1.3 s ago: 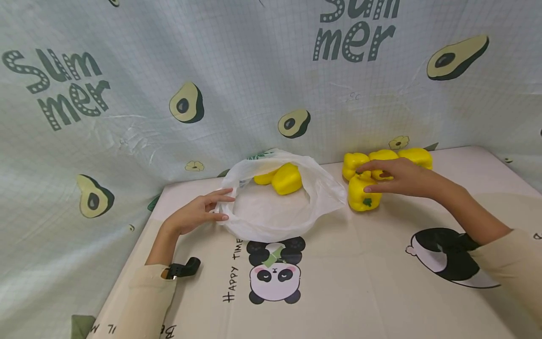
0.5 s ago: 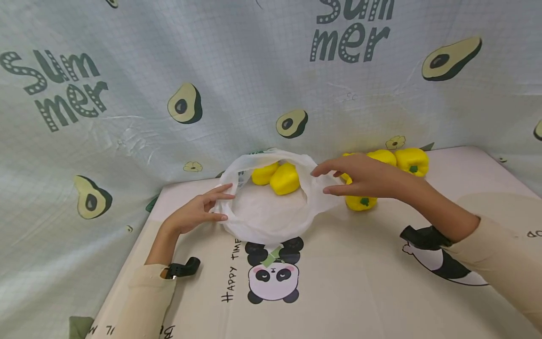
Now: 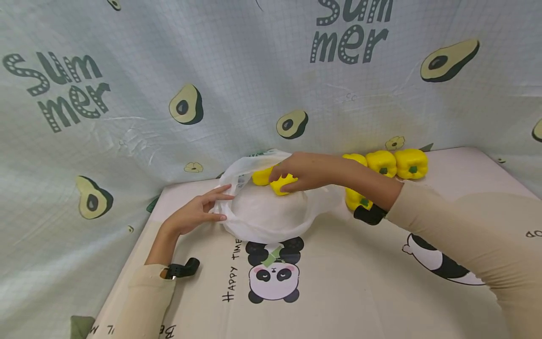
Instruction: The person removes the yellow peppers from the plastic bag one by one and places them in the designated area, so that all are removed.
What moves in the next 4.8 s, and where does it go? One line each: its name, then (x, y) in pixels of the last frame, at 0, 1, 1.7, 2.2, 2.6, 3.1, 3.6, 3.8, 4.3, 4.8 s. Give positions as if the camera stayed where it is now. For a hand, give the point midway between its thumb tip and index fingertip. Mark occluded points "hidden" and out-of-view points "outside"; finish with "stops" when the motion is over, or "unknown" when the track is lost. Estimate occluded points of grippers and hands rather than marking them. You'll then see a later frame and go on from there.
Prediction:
yellow bell pepper: (262, 176) (260, 177) (261, 174) (261, 181) (258, 184) (256, 195) (256, 196) (257, 196) (274, 191) (292, 188)
right hand: (273, 188) (257, 182) (256, 172) (256, 179) (250, 185) (249, 194) (245, 195) (247, 196) (265, 190) (285, 186)

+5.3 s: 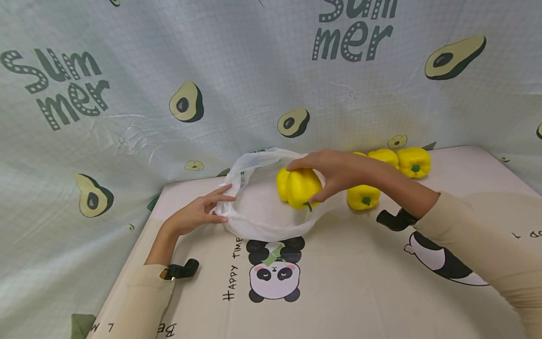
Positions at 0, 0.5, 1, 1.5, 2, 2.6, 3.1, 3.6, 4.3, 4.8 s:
yellow bell pepper: (304, 188) (316, 185) (330, 183) (340, 184) (350, 184) (380, 182) (395, 186) (400, 185) stops
right hand: (296, 186) (309, 182) (323, 181) (332, 182) (342, 182) (371, 183) (385, 186) (390, 184) (394, 181) (396, 180)

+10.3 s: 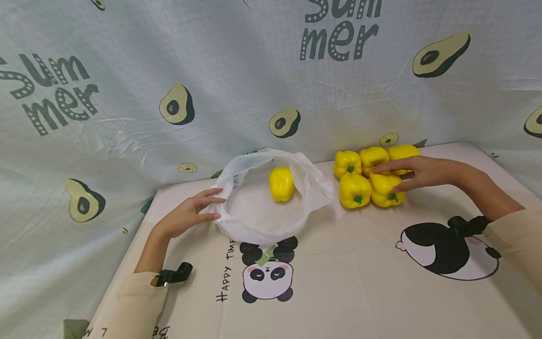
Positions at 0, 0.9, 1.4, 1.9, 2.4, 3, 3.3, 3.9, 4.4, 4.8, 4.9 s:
right hand: (379, 181) (376, 175) (364, 181) (344, 189) (316, 187) (294, 180) (283, 177) (271, 181) stops

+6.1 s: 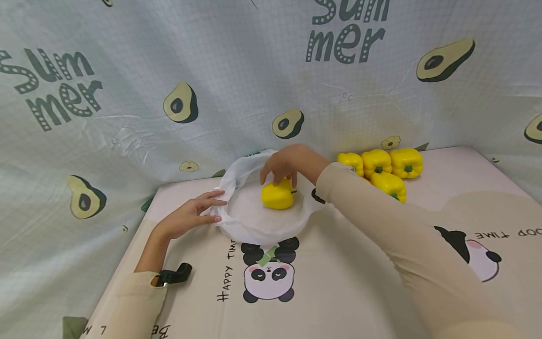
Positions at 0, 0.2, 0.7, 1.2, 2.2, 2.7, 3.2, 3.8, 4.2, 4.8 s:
yellow bell pepper: (278, 195) (274, 200) (275, 202) (277, 204) (290, 188) (301, 183) (313, 177) (327, 172) (333, 172) (349, 174)
right hand: (265, 185) (266, 189) (263, 204) (266, 206) (282, 189) (292, 184) (302, 175) (315, 167) (322, 165) (338, 170)

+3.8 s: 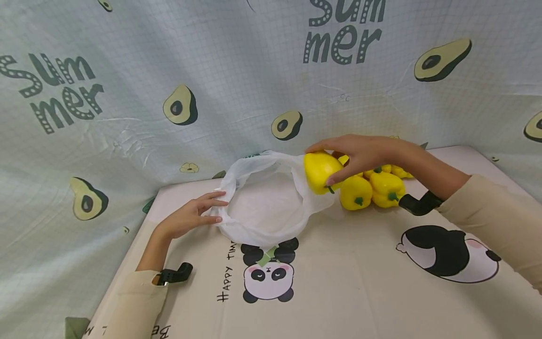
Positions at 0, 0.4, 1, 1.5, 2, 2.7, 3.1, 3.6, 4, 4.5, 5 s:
yellow bell pepper: (324, 172) (330, 172) (346, 174) (356, 176) (370, 176) (399, 174) (413, 174) (425, 174) (429, 174) (431, 177) (433, 180)
right hand: (313, 168) (320, 166) (336, 170) (347, 173) (360, 172) (390, 169) (402, 170) (414, 169) (417, 168) (421, 172) (423, 175)

